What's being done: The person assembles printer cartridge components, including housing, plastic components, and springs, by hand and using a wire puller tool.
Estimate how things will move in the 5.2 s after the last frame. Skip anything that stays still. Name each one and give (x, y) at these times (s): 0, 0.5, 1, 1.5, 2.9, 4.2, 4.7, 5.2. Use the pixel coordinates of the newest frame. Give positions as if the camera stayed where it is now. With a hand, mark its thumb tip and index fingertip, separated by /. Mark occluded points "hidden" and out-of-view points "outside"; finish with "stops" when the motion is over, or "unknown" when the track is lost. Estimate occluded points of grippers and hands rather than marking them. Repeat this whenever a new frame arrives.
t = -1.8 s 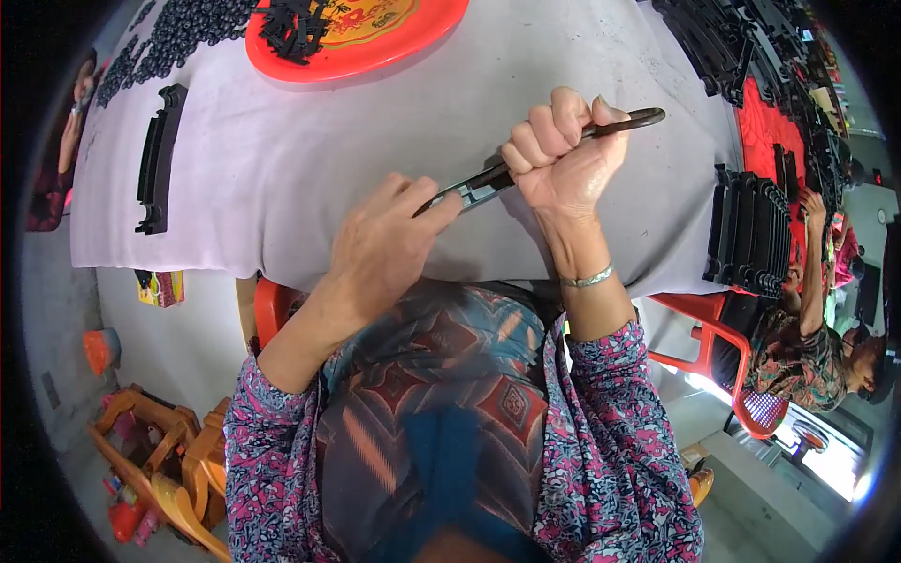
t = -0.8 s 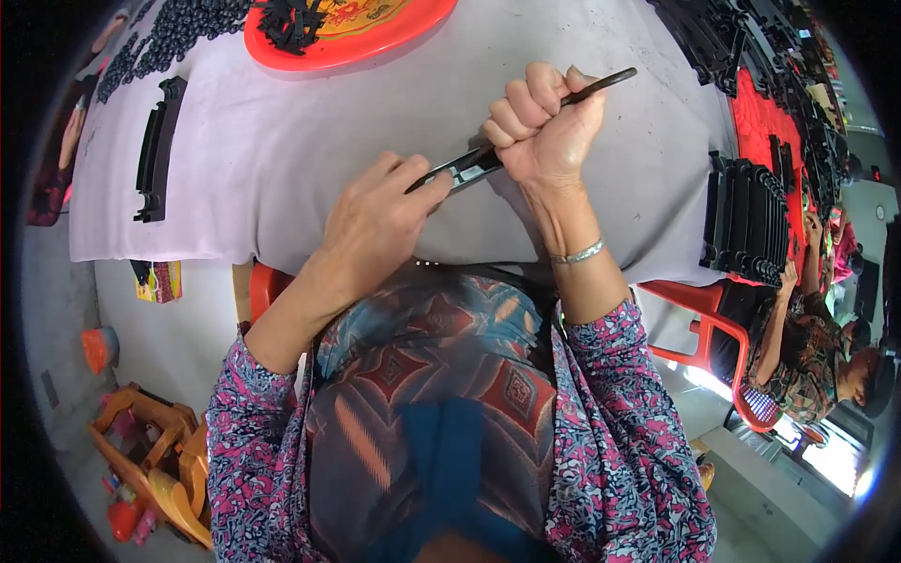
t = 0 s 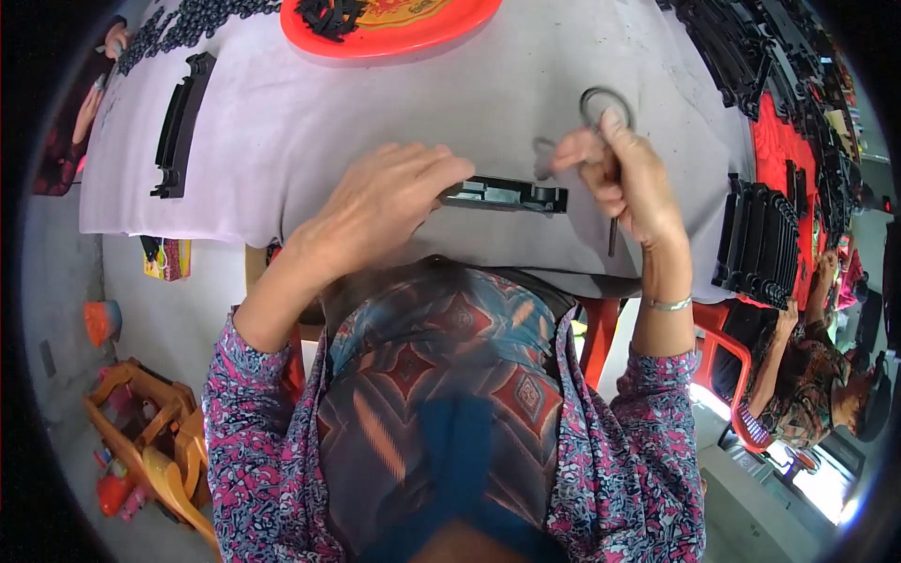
black plastic cartridge housing: (481, 193) (466, 169) (470, 167) (484, 197) stops
metal wire puller with loop handle: (612, 172) (558, 257) (595, 243) (591, 175) (561, 164) stops
left hand: (430, 195)/(461, 168) (446, 145)/(472, 114) (460, 204)/(459, 146) (459, 235)/(468, 203) (451, 229)/(465, 220) stops
right hand: (618, 102)/(575, 158) (517, 212)/(478, 247) (585, 196)/(543, 240) (701, 134)/(646, 168) (642, 114)/(591, 162) (634, 110)/(584, 153) (632, 103)/(584, 146) unknown

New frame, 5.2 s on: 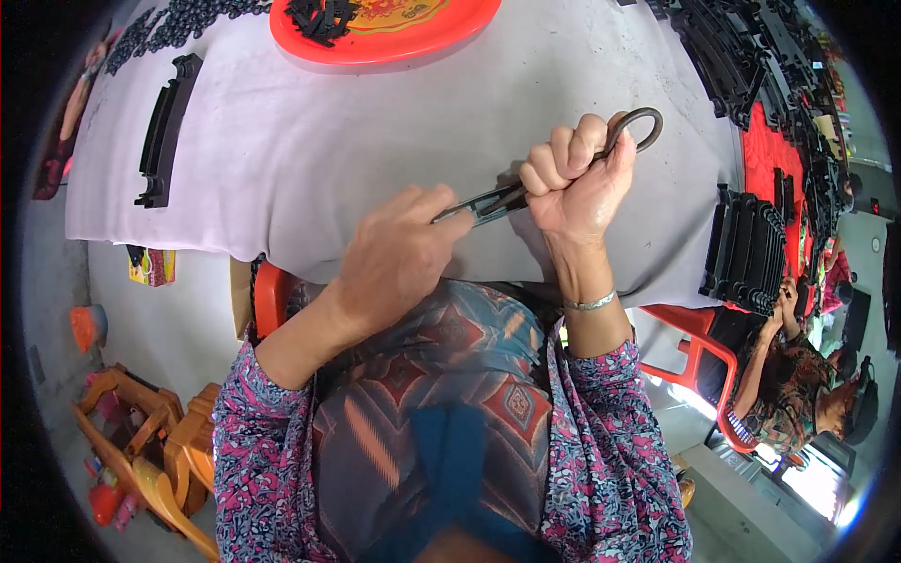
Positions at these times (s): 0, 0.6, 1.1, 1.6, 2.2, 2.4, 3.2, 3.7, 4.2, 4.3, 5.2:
black plastic cartridge housing: (479, 211) (477, 211) (478, 210) (476, 206) (428, 191) (346, 161) (181, 111) (178, 123) stops
metal wire puller with loop handle: (550, 170) (551, 173) (549, 170) (554, 170) (610, 168) (609, 167) (612, 180) stops
left hand: (445, 237)/(457, 227) (445, 239)/(457, 229) (446, 239)/(457, 231) (450, 233)/(461, 222) (408, 218)/(405, 213) (336, 200)/(329, 191) (196, 131)/(194, 129) (194, 129)/(176, 106) (377, 122)/(380, 103) (379, 121)/(380, 105) (377, 124)/(375, 112)

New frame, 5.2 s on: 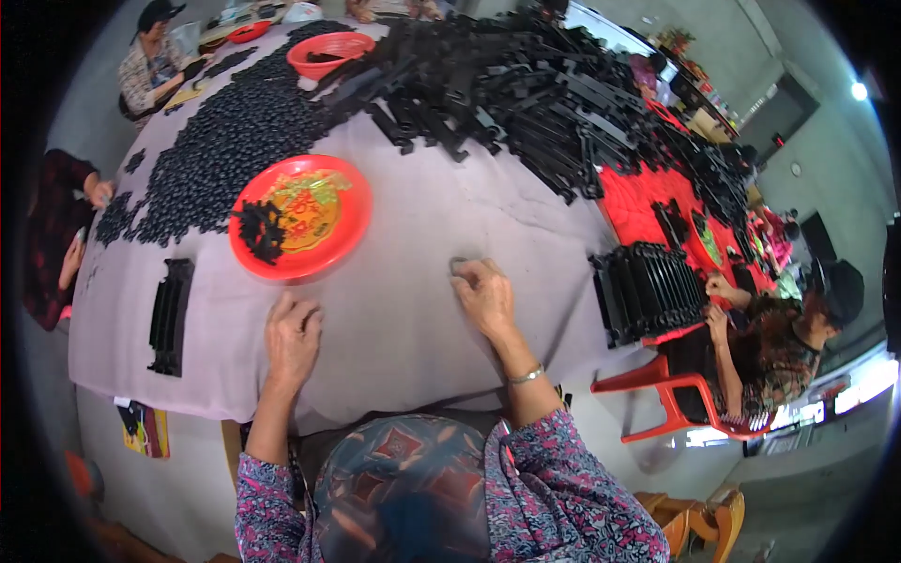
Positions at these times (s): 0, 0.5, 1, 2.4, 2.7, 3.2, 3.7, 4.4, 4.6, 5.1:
black plastic cartridge housing: hidden hidden hidden (592, 148) (602, 139) (365, 297) (348, 322) (363, 341) (366, 348) (375, 349)
left hand: (317, 317)/(314, 308) (312, 309)/(307, 299) (317, 309)/(297, 333) (320, 334)/(306, 350) (322, 334)/(309, 348) (342, 325)/(317, 285) (323, 321)/(307, 296) (347, 347)/(325, 318) (355, 360)/(339, 329) (354, 364)/(348, 339)
right hand: (458, 278)/(463, 271) (457, 282)/(464, 274) (456, 281)/(463, 274) (583, 155)/(603, 157) (589, 144)/(606, 146) (375, 321)/(383, 301) (393, 347)/(382, 312) (401, 353)/(394, 331) (403, 355)/(395, 331) (448, 272)/(431, 299)

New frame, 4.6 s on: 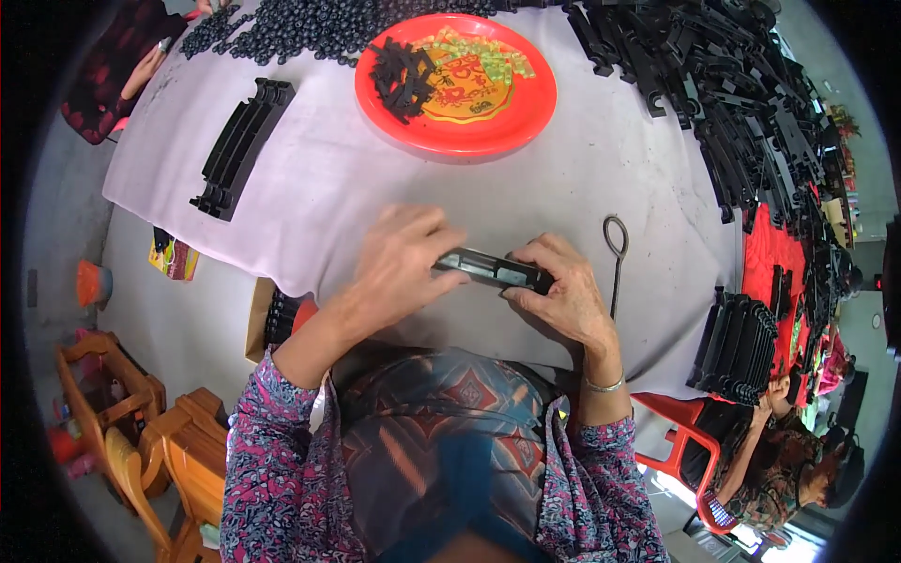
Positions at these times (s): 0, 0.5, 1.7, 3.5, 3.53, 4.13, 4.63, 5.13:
metal wire puller with loop handle: (617, 273) (611, 272) (599, 278) hidden hidden (612, 278) stops
black plastic cartridge housing: (479, 266) (489, 272) (493, 268) (489, 272) (488, 270) (495, 282) (483, 287) (479, 283)
small translucent green plastic component: hidden hidden hidden (492, 83) (493, 88) (511, 285) (487, 283) (484, 279)
left hand: (459, 274)/(459, 233) (454, 278)/(463, 248) (465, 275)/(472, 246) (471, 279)/(481, 255) (472, 278)/(482, 254) (469, 288)/(474, 263) (465, 299)/(472, 272) (461, 299)/(477, 253)
right hand: (514, 292)/(518, 261) (612, 231)/(575, 246) (625, 217)/(593, 255) (496, 90)/(505, 87) (499, 94)/(506, 90) (535, 288)/(529, 275) (507, 292)/(509, 282) (507, 285)/(512, 281)

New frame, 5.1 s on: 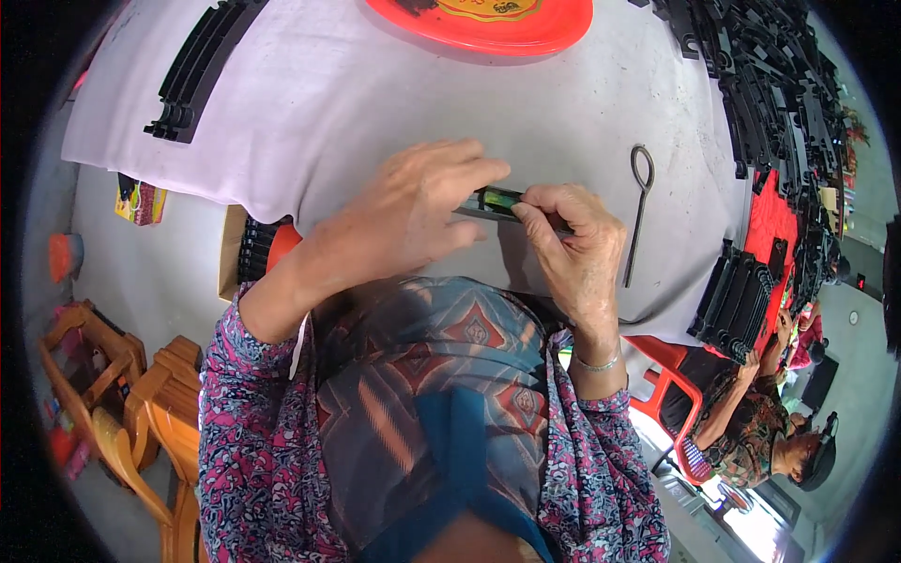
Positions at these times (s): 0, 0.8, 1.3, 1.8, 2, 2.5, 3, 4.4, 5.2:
metal wire puller with loop handle: (639, 214) (639, 214) (639, 214) (639, 214) (639, 214) (639, 214) (640, 220) (621, 214) (637, 191)
left hand: (472, 222)/(495, 169) (490, 203)/(501, 188) (485, 199)/(491, 186) (476, 195)/(496, 167) (458, 205)/(486, 153) (447, 216)/(473, 177) (436, 221)/(462, 169) (481, 171)/(456, 170) (489, 223)/(499, 190)
right hand: (525, 209)/(532, 204) (522, 213)/(524, 208) (522, 229)/(524, 206) (509, 234)/(514, 207) (514, 231)/(525, 204) (480, 236)/(480, 215) (630, 193)/(639, 182) (624, 208)/(626, 193) (722, 153)/(675, 200)

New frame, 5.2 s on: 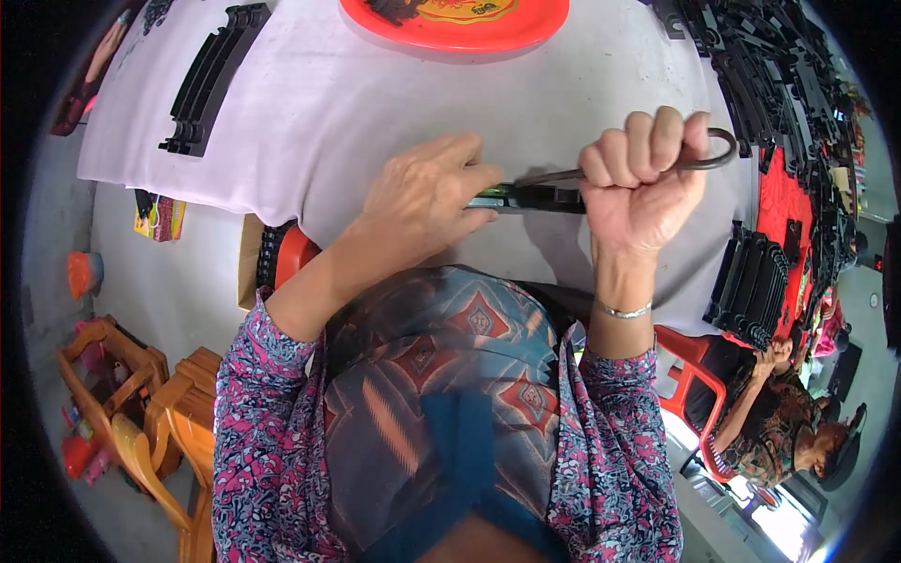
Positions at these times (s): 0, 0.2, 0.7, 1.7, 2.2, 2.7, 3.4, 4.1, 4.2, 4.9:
metal wire puller with loop handle: (626, 167) (603, 167) (583, 183) (566, 179) (570, 160) (640, 162) (651, 175) (555, 184) (554, 179) (591, 185)
left hand: (486, 214)/(492, 181) (484, 212)/(491, 183) (485, 213)/(491, 181) (475, 209)/(485, 172) (473, 211)/(489, 169) (429, 209)/(450, 174) (439, 204)/(459, 167) (468, 206)/(485, 175) stops
right hand: (707, 118)/(664, 170) (668, 109)/(628, 170) (632, 119)/(599, 191) (608, 118)/(575, 189) (617, 95)/(588, 163) (632, 100)/(622, 126) (705, 119)/(667, 162) (615, 107)/(588, 185) (608, 107)/(584, 182) (629, 114)/(609, 181)

